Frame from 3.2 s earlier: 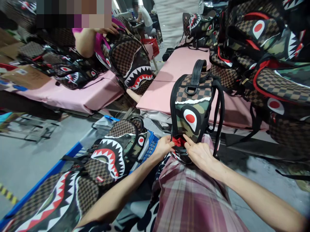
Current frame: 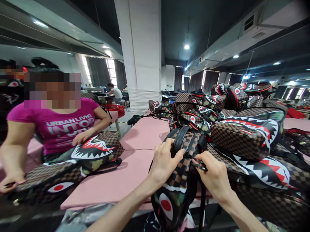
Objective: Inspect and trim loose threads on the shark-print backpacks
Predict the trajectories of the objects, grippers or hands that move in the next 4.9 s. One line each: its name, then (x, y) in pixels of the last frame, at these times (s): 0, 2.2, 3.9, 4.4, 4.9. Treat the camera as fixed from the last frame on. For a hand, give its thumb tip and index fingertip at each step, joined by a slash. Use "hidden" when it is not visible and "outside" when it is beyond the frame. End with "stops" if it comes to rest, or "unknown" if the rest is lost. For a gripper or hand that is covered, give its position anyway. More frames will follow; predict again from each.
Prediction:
checkered camo shark-print backpack: (177, 180) (177, 166) (173, 190) (172, 185) (173, 184)
small black thread snips: (201, 165) hidden (185, 149) (179, 140) (177, 143)
left hand: (181, 150)/(177, 150) (187, 164)/(183, 152) (165, 152)/(168, 158) (170, 146)/(167, 159) (169, 145)/(163, 156)
right hand: (198, 160)/(196, 162) (183, 140)/(180, 140) (175, 153)/(178, 160) (170, 140)/(173, 145) (169, 150)/(172, 152)

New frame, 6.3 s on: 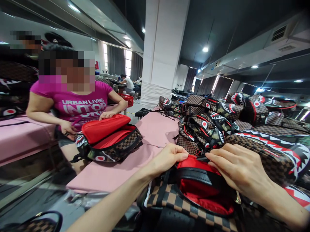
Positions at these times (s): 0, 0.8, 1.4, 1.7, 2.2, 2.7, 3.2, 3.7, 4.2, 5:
checkered camo shark-print backpack: (194, 203) (190, 202) (188, 200) (187, 199) (189, 199) (191, 199) outside outside (202, 229) (216, 231)
small black thread snips: (203, 159) (200, 157) (197, 157) (194, 157) (189, 155) (192, 153) (206, 191) (201, 194) (201, 180) (202, 184)
left hand: (191, 157)/(183, 163) (191, 155)/(186, 164) (189, 156)/(193, 159) (189, 155)/(193, 160) (189, 155)/(190, 161) (189, 156)/(190, 162) (185, 198)/(182, 204) (188, 191)/(183, 194) (179, 191)/(178, 202) (189, 182)/(194, 193)
right hand: (212, 160)/(206, 158) (209, 160)/(203, 157) (208, 158)/(201, 156) (206, 158)/(198, 158) (200, 157)/(194, 154) (203, 152)/(197, 152) (193, 204)/(205, 206) (211, 201)/(200, 181) (206, 181)/(201, 178) (206, 192)/(199, 184)

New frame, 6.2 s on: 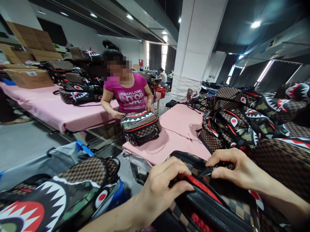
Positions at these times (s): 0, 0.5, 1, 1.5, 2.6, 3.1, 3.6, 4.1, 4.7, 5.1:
checkered camo shark-print backpack: (211, 205) (227, 209) (215, 202) (217, 207) (202, 226) (200, 230) (200, 224) (202, 224) (204, 224) (212, 192)
small black thread snips: (209, 169) (222, 160) (228, 163) (234, 181) (238, 187) (211, 191) (226, 190) (219, 192) (232, 175) (255, 156)
left hand: (192, 184)/(189, 177) (217, 199)/(216, 202) (144, 129)/(144, 132) (206, 177)/(208, 179) (190, 182)/(196, 189) (187, 183)/(196, 189) (186, 181)/(195, 190) (187, 181)/(195, 190) (190, 177)/(196, 183) (225, 147)/(214, 155)
right hand: (208, 175)/(206, 172) (225, 163)/(222, 162) (230, 167)/(224, 162) (221, 189)/(219, 187) (231, 194)/(226, 176) (225, 196)/(219, 191) (232, 195)/(225, 191) (227, 195)/(220, 191) (238, 179)/(231, 178) (240, 158)/(237, 161)

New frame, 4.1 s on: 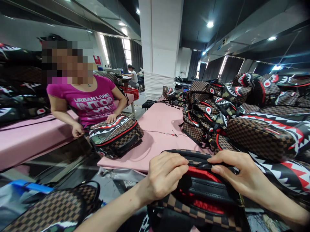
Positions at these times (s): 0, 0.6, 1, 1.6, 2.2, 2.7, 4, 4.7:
checkered camo shark-print backpack: (200, 195) (201, 194) (202, 169) (198, 158) (201, 162) (199, 159) (188, 157) (181, 162)
small black thread snips: (207, 166) (214, 151) (226, 131) (212, 119) (222, 123) (240, 148) (194, 177) (180, 185)
left hand: (181, 168)/(189, 172) (182, 164)/(188, 167) (205, 131)/(198, 140) (193, 116)/(189, 123) (213, 148)/(199, 150) (212, 127)/(202, 134) (174, 147)/(167, 156) (159, 157)/(155, 158)
right hand: (213, 166)/(208, 165) (218, 152)/(213, 153) (217, 136)/(215, 139) (207, 123)/(213, 129) (216, 123)/(214, 126) (227, 146)/(226, 149) (191, 170)/(188, 171) (182, 183)/(181, 182)

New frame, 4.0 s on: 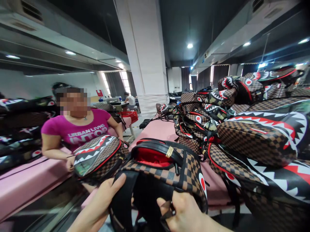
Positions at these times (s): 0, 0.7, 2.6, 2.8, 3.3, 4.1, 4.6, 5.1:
checkered camo shark-print backpack: (160, 184) (154, 192) outside (171, 226) (174, 223) (171, 218) (172, 216) (174, 216)
small black thread snips: (169, 211) (150, 228) hidden (185, 183) (189, 194) (194, 223) (197, 225) (197, 225)
left hand: (135, 176)/(132, 188) (121, 192)/(117, 194) (158, 154)/(164, 154) (163, 186)/(167, 189) (161, 198)/(169, 202) outside (177, 229)/(179, 225) (180, 225)/(182, 230)
right hand: (162, 203)/(163, 203) (152, 224)/(153, 222) unknown

